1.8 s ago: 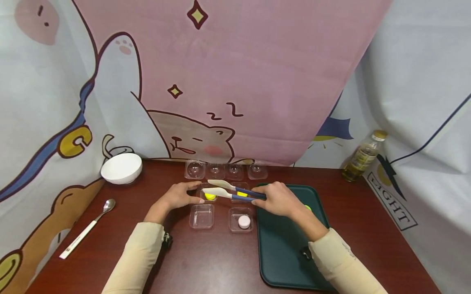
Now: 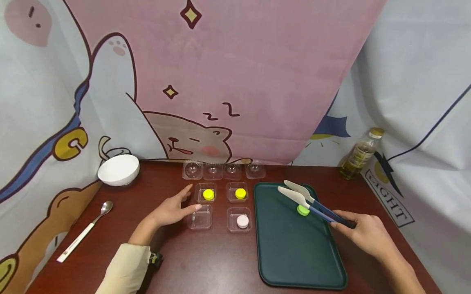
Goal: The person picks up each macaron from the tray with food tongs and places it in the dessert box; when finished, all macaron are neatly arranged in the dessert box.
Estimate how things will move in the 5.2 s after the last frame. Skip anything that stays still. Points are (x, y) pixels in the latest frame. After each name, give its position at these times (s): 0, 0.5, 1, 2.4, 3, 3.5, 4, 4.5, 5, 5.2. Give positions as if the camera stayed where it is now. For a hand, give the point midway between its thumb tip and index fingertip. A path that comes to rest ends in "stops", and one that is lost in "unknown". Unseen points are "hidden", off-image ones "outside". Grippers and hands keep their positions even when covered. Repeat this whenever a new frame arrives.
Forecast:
blue food tongs with cream tips: (321, 212) (330, 222) (335, 229) (337, 232) (329, 221) (308, 211) (285, 207) (264, 208) (256, 210) (255, 211)
green macaron: (303, 210) (303, 210) (303, 210) (303, 209) (296, 199) (276, 192) (251, 190) (230, 195) (223, 200) (221, 202)
left hand: (200, 195) (202, 212) (201, 215) stops
right hand: (337, 219) (348, 232) (355, 240) (356, 242) (348, 231) (328, 220) (305, 215) (283, 214) (276, 215) (274, 215)

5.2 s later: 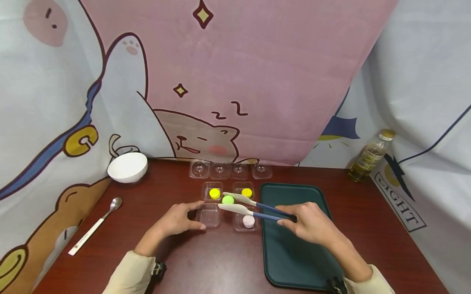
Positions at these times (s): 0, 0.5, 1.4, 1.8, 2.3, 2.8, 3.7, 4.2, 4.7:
blue food tongs with cream tips: (262, 211) (252, 214) (244, 217) (243, 217) (243, 217) (243, 217) (271, 198) (307, 188) (335, 188)
green macaron: (228, 201) (217, 206) (210, 213) stops
right hand: (281, 215) (269, 218) (260, 220) (259, 220) (259, 219) (259, 220) (288, 204) (324, 196) (352, 198)

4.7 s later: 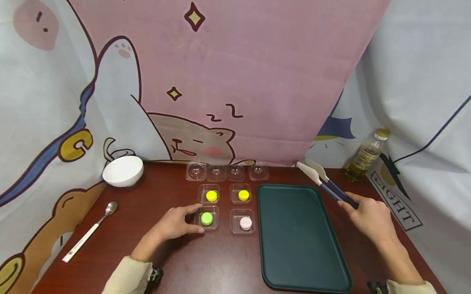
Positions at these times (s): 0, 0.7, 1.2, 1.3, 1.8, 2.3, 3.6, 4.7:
blue food tongs with cream tips: (331, 189) (344, 191) (344, 196) (344, 197) (341, 202) (341, 204) (341, 208) hidden
right hand: (348, 198) (360, 199) (359, 203) (358, 204) (355, 207) (352, 212) (350, 214) (307, 181)

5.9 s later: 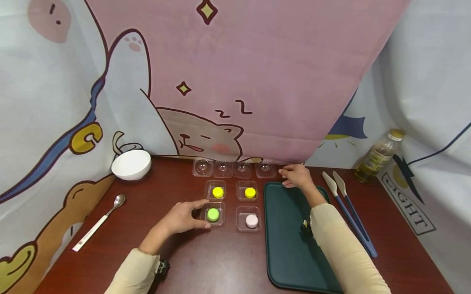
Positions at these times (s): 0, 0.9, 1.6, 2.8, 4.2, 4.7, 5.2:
clear plastic domed lid: (266, 170) (264, 170) (266, 170) (251, 175) (231, 177) (224, 181) (221, 188)
left hand: (214, 213) (214, 213) (214, 213) (214, 213) (214, 196) (218, 185) (217, 190)
right hand: (287, 169) (278, 171) (281, 170) (268, 175) (248, 179) (241, 184) (237, 188)

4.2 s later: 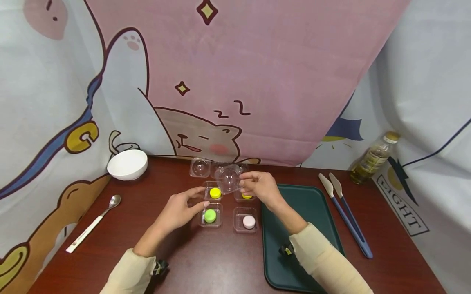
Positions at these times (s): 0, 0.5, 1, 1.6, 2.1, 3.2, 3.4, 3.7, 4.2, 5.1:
clear plastic domed lid: (229, 178) (222, 182) (219, 188) (218, 193) (215, 198) (211, 212) stops
left hand: (212, 197) (215, 186) (215, 191) (217, 199) (215, 200) (210, 212) stops
right hand: (245, 180) (239, 185) (234, 189) (233, 188) (230, 197) (220, 213) (220, 214) stops

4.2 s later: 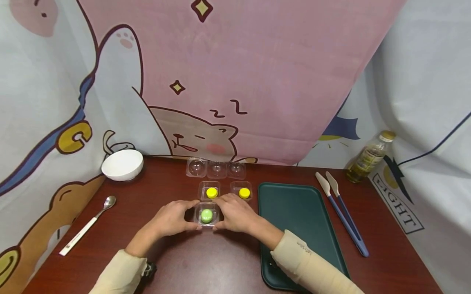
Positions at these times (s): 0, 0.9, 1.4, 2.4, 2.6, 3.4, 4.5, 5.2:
left hand: (205, 215) (205, 216) (205, 214) (185, 169) (187, 170) (191, 174) (194, 175) (187, 174)
right hand: (217, 215) (217, 217) (222, 211) (256, 218) stops

